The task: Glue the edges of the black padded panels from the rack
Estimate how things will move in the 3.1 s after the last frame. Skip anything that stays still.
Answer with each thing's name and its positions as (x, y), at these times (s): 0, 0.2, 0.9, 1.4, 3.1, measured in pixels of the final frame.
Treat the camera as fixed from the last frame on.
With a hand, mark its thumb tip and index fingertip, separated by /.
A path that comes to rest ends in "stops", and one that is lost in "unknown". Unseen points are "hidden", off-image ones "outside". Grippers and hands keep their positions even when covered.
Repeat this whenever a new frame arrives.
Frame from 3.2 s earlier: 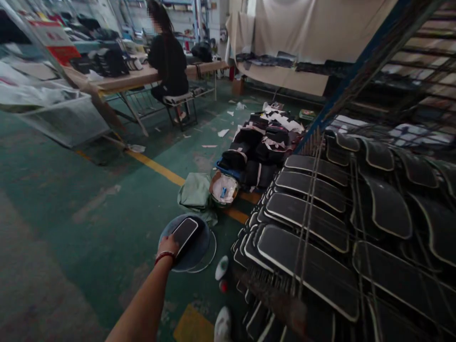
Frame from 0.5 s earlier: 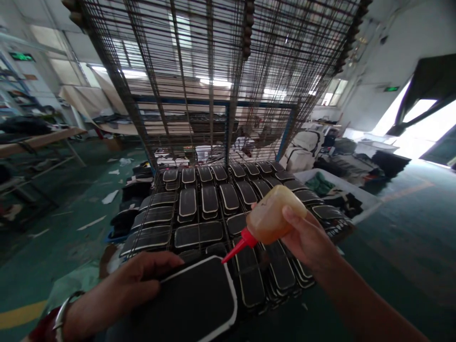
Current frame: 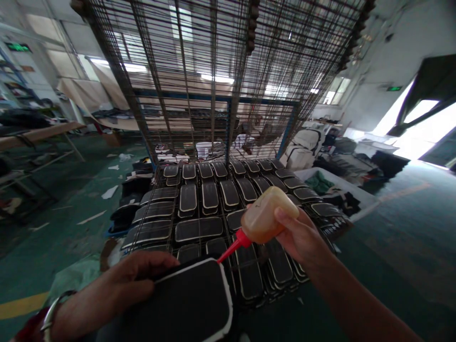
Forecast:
glue bottle with red nozzle: (265, 218) (266, 220) (269, 233) (264, 219) (245, 246)
black padded panel with white edging: (178, 306) (176, 310) (166, 301) (175, 280) (157, 254)
left hand: (161, 289)/(183, 273) (160, 293)/(183, 280) (153, 282)/(175, 264) (160, 282)/(171, 258) (133, 259)/(119, 257)
right hand: (276, 210)/(270, 201) (276, 213)/(270, 204) (282, 222)/(271, 212) (274, 211)/(271, 211) (256, 245)/(252, 227)

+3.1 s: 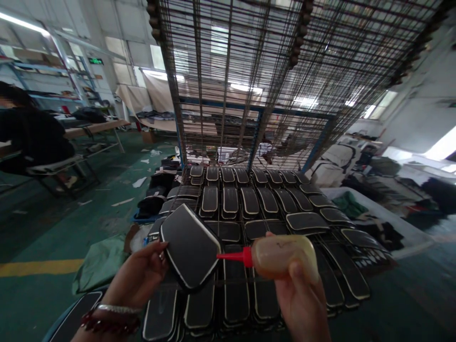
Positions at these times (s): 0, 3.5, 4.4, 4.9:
glue bottle with red nozzle: (278, 257) (210, 294) (272, 234) (264, 238)
black padded panel with white edging: (189, 246) (155, 310) (176, 300) (177, 301)
left hand: (169, 247)/(160, 241) (155, 309)/(165, 281) (145, 333)/(164, 268) (165, 315)/(182, 277)
right hand: (292, 259)/(286, 240) (214, 274)/(203, 279) (285, 226)/(277, 217) (276, 232)/(271, 226)

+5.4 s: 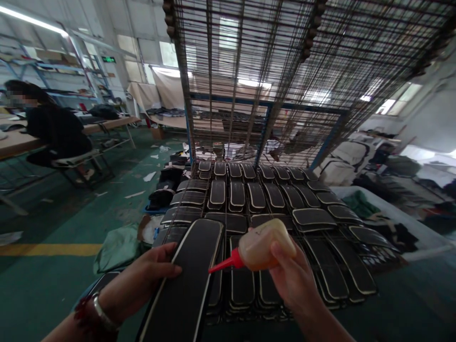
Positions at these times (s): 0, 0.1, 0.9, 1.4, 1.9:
glue bottle with red nozzle: (261, 246) (259, 252) (254, 276) (246, 225) (253, 237)
black padded panel with white edging: (185, 280) (183, 283) (193, 280) (198, 279) (199, 277)
right hand: (274, 242)/(269, 230) (273, 249)/(268, 233) (266, 278)/(260, 252) (256, 219)/(253, 216) (261, 239)/(257, 221)

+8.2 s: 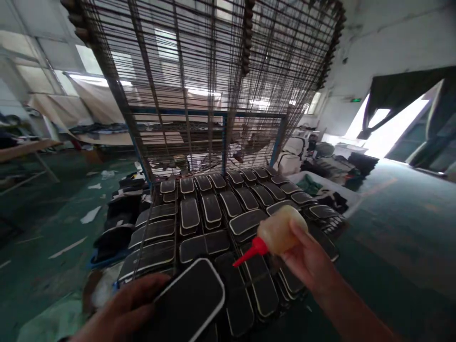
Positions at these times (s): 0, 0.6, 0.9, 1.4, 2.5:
glue bottle with red nozzle: (278, 232) (295, 225) (294, 228) (299, 237) (286, 237)
black padded panel with white edging: (184, 306) (223, 317) (224, 319) (213, 314) (208, 294)
left hand: (158, 304)/(170, 281) (199, 309)/(215, 289) (208, 304)/(222, 298) (198, 297)/(211, 288) (201, 287)/(198, 268)
right hand: (290, 220)/(281, 218) (308, 215)/(294, 210) (306, 218)/(293, 212) (312, 226)/(294, 218) (295, 229)/(288, 228)

